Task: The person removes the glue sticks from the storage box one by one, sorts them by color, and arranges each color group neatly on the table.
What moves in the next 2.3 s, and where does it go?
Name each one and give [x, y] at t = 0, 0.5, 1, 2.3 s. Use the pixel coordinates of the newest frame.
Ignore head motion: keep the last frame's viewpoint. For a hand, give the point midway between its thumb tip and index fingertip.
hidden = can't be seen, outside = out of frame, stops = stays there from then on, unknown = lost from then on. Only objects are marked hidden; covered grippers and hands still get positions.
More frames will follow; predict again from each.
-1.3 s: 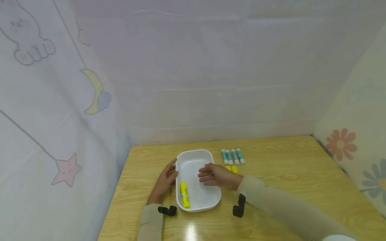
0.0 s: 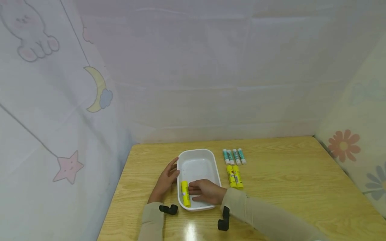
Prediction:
yellow glue stick: [186, 193] [186, 193] [186, 194] [189, 186]

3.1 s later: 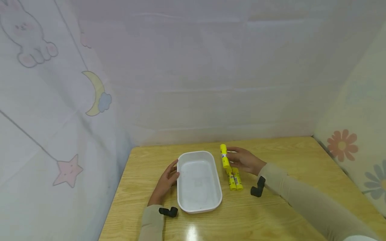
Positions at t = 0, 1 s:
yellow glue stick: [225, 156] [245, 177]
right hand: [222, 152] [240, 171]

